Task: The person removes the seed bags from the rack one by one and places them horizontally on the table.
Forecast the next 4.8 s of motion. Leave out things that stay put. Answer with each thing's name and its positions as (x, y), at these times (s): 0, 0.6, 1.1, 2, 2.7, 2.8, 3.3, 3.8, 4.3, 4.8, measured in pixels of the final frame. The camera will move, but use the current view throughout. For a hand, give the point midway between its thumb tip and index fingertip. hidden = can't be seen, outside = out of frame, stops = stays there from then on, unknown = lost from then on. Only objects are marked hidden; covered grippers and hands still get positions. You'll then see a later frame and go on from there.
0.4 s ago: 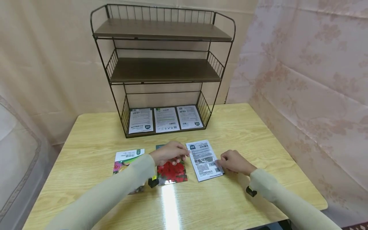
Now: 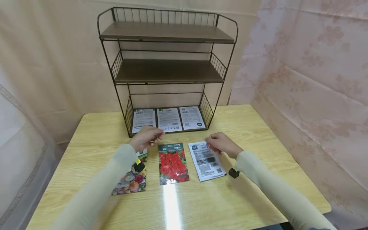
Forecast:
large white seed packet with dark green border: (144, 119) (144, 119) (144, 119) (143, 119) (147, 120) (148, 121) (149, 123) (149, 125) (148, 124) (149, 127)
left hand: (165, 133) (138, 128) (141, 133) (136, 134) (136, 132) (136, 132) (137, 133) (139, 136) (140, 133) (138, 138)
right hand: (207, 143) (171, 134) (158, 130) (155, 130) (153, 132) (155, 132) (158, 132) (158, 134) (159, 133) (159, 138)

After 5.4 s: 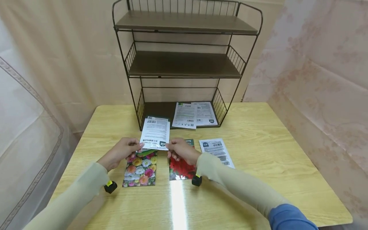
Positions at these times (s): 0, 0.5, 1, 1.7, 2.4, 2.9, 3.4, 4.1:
large white seed packet with dark green border: (155, 133) (148, 139) (139, 145) (120, 155) (105, 164) (100, 168) (99, 170) (99, 171)
left hand: (142, 147) (134, 153) (125, 161) (103, 173) (85, 183) (81, 186) (82, 190) unknown
right hand: (167, 148) (160, 155) (153, 162) (132, 175) (116, 184) (111, 190) (112, 192) (115, 179)

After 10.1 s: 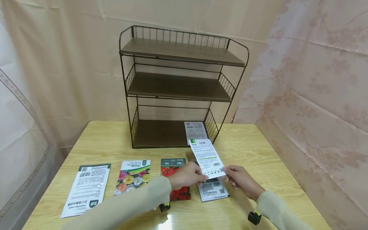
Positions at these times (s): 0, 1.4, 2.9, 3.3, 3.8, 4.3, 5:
white seed packet with bright green corner: (207, 158) (241, 172) (252, 181) (250, 182) (253, 178) stops
left hand: (207, 180) (228, 192) (235, 195) (236, 197) (240, 191) (226, 177) (203, 160)
right hand: (223, 171) (247, 184) (258, 193) (261, 193) (259, 189) (247, 180) (222, 165)

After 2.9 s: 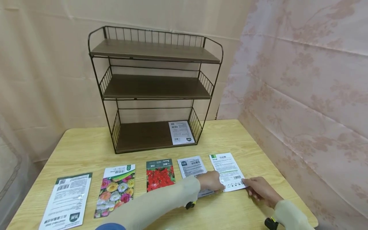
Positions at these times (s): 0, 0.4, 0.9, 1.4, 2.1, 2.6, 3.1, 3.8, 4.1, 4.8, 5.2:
left hand: (222, 189) (223, 190) (226, 184) (212, 172) (188, 158) (171, 150) (169, 149) (173, 150) stops
right hand: (244, 185) (247, 184) (244, 180) (232, 173) (208, 161) (195, 156) (191, 151) (195, 146) (195, 145) (190, 143) (190, 144)

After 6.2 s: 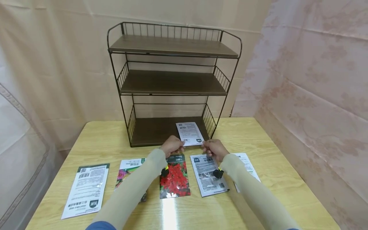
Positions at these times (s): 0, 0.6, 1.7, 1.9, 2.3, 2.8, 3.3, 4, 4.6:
small white seed packet with dark shield logo: (190, 134) (192, 138) (210, 154) (215, 156) (228, 157) (241, 156) (252, 158) (262, 161) (265, 164)
left hand: (186, 146) (189, 152) (209, 172) (214, 173) (225, 174) (235, 172) (245, 175) (256, 178) (261, 182)
right hand: (204, 144) (208, 149) (229, 168) (234, 171) (246, 173) (257, 172) (268, 174) (279, 178) (282, 180)

